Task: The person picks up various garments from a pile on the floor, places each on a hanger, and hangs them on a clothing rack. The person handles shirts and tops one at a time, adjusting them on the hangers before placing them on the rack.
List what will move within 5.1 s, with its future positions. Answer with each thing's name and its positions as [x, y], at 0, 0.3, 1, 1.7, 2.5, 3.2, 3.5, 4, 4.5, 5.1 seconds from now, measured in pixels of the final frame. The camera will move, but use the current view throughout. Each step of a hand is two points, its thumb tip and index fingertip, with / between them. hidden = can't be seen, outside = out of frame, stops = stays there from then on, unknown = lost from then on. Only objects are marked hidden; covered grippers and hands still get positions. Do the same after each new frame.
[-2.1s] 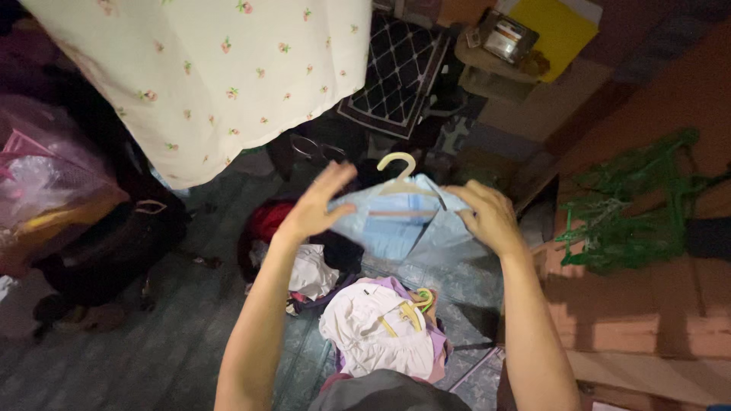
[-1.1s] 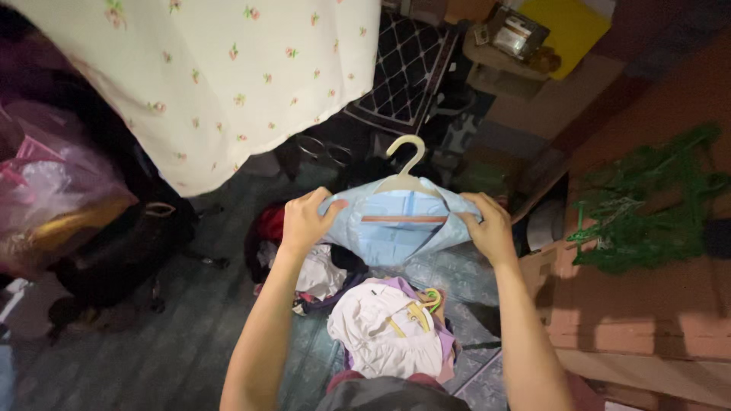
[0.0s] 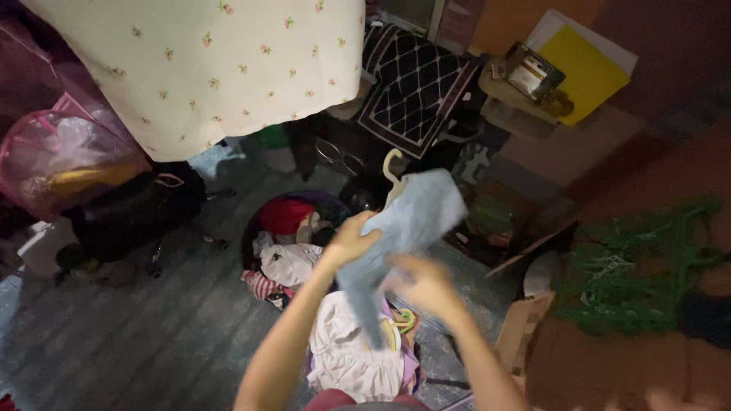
light blue shorts on cream hanger: [400, 228] [388, 247] [359, 244] [334, 146] outside outside stops
left hand: [380, 233]/[379, 218] [360, 240]/[368, 227] [341, 224]/[335, 215] [285, 73]/[264, 45] unknown
right hand: [388, 280]/[397, 250] [418, 218]/[422, 196] [390, 218]/[392, 196] [397, 57]/[400, 16] unknown

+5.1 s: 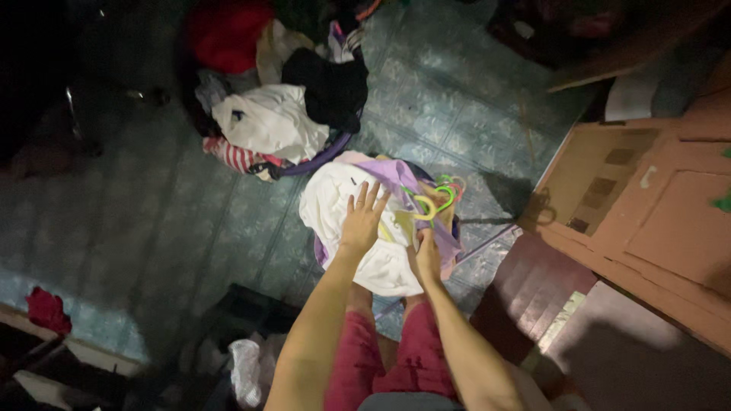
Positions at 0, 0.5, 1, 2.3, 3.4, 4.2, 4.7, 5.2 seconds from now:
white shorts on yellow hanger: [363, 228] [372, 277] [358, 269] [358, 308] [383, 256] [347, 265] [351, 306] [352, 336]
left hand: [370, 218]/[387, 190] [358, 213]/[347, 190] [328, 186]/[314, 165] [317, 171]/[286, 136] [383, 150]/[359, 98] [303, 203]/[252, 181] [277, 234]/[204, 202] [230, 277]/[127, 249]
right hand: [409, 243]/[420, 232] [430, 209]/[435, 191] [469, 181]/[480, 120] [482, 164]/[505, 104] [366, 250]/[375, 181] [475, 118]/[487, 75] [487, 143]/[511, 69] [487, 143]/[518, 57]

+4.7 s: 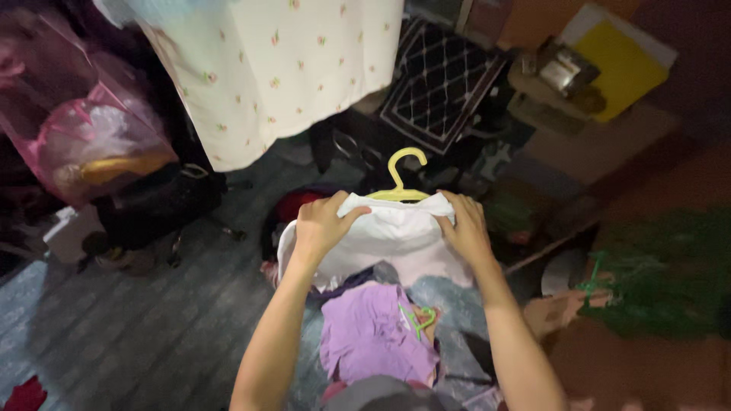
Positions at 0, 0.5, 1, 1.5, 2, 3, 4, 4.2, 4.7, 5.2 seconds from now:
white shorts on yellow hanger: [386, 240] [386, 241] [391, 245] [404, 148] outside outside hidden hidden hidden hidden
lilac shorts on green hanger: [375, 333] [375, 333] [375, 333] [375, 333] [375, 333] [375, 333] [375, 333] [375, 333] [371, 280] [380, 268]
left hand: [369, 209]/[346, 201] [363, 203]/[334, 195] [355, 199]/[335, 191] [344, 41]/[301, 32] unknown
right hand: [436, 215]/[441, 191] [433, 203]/[439, 180] [441, 192]/[451, 171] [482, 20]/outside outside outside [398, 352]/[409, 330] [392, 357]/[408, 339] [382, 357]/[397, 359] [376, 353]/[375, 347]

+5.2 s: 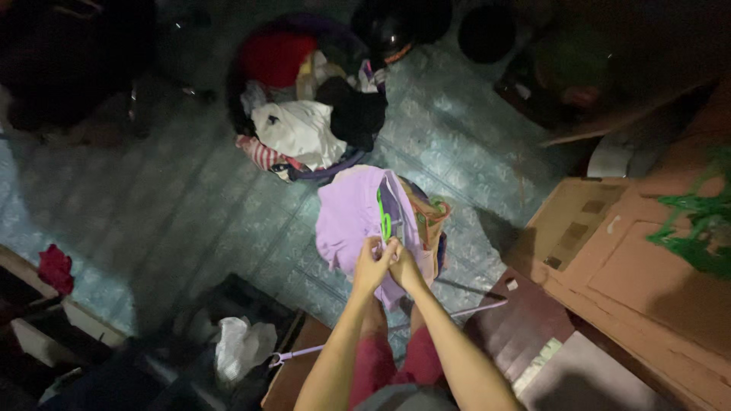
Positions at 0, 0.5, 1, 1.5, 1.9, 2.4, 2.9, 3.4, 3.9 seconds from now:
lilac shorts on green hanger: [363, 223] [424, 299] [409, 351] [384, 355] [358, 282] [341, 289] [335, 306] [363, 293] [360, 334]
left hand: [395, 247]/[380, 239] [380, 238]/[353, 209] [360, 243]/[365, 220] [338, 233]/[335, 206] [296, 192]/[289, 171] [280, 191]/[267, 170] [294, 192]/[282, 172] [279, 188]/[287, 158] [326, 201]/[308, 195]
right hand: [383, 251]/[383, 244] [432, 246]/[432, 232] [478, 204]/[469, 184] [458, 201]/[437, 174] [476, 164]/[496, 108] [455, 155]/[442, 125] [422, 178]/[413, 145] [469, 158]/[463, 135] [447, 183]/[426, 159]

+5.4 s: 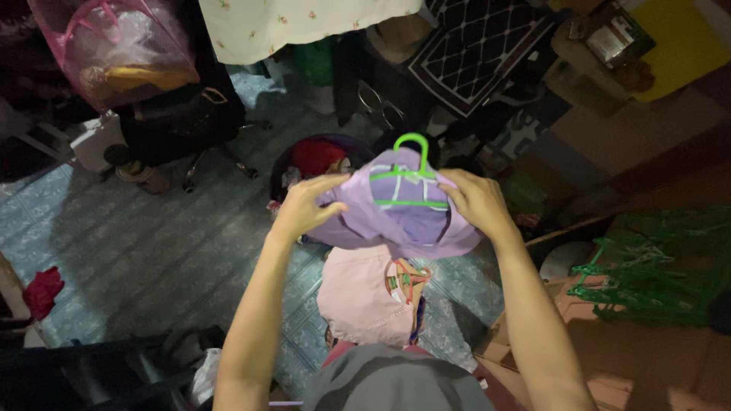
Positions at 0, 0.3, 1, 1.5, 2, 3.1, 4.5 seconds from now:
lilac shorts on green hanger: [397, 211] [395, 219] [404, 222] [395, 231] [394, 225] [379, 222] [371, 225]
left hand: [346, 204]/[345, 178] [350, 207]/[348, 192] [365, 211]/[363, 192] [373, 208]/[371, 199] [371, 200]/[368, 192] [386, 203]/[379, 189] [329, 181]/[325, 170]
right hand: [439, 188]/[439, 174] [436, 206]/[435, 192] [441, 210]/[442, 197] [431, 216]/[431, 202] [437, 217]/[438, 206] [403, 236]/[401, 217] [434, 171]/[444, 138]

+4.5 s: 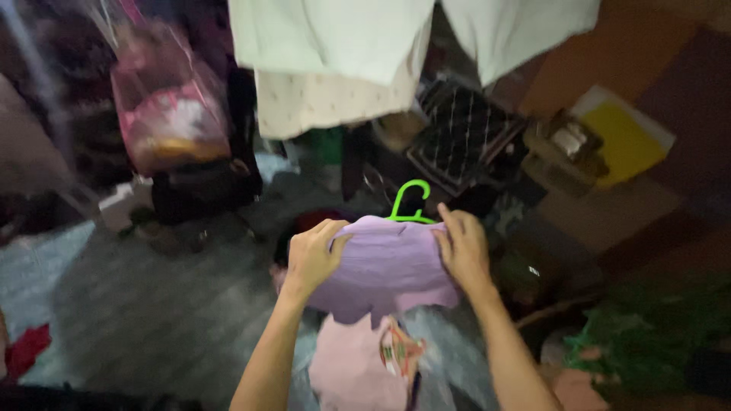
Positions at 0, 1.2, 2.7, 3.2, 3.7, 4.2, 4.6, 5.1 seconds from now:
lilac shorts on green hanger: [383, 268] outside [359, 42] hidden hidden hidden hidden hidden
pale pink top on red hanger: [356, 365] [356, 365] [356, 365] [356, 365] [356, 365] [360, 307] [366, 312] [355, 304]
left hand: [350, 231]/[346, 221] outside [410, 136]/[391, 81] [356, 359]/[340, 331] [351, 386]/[355, 362] [363, 352]/[369, 344] [337, 372]/[341, 364] [308, 352]/[307, 340]
right hand: [435, 230]/[442, 202] outside [465, 68]/[509, 20] [387, 361]/[398, 333] outside/[394, 392] outside outside [390, 373]/[388, 365]

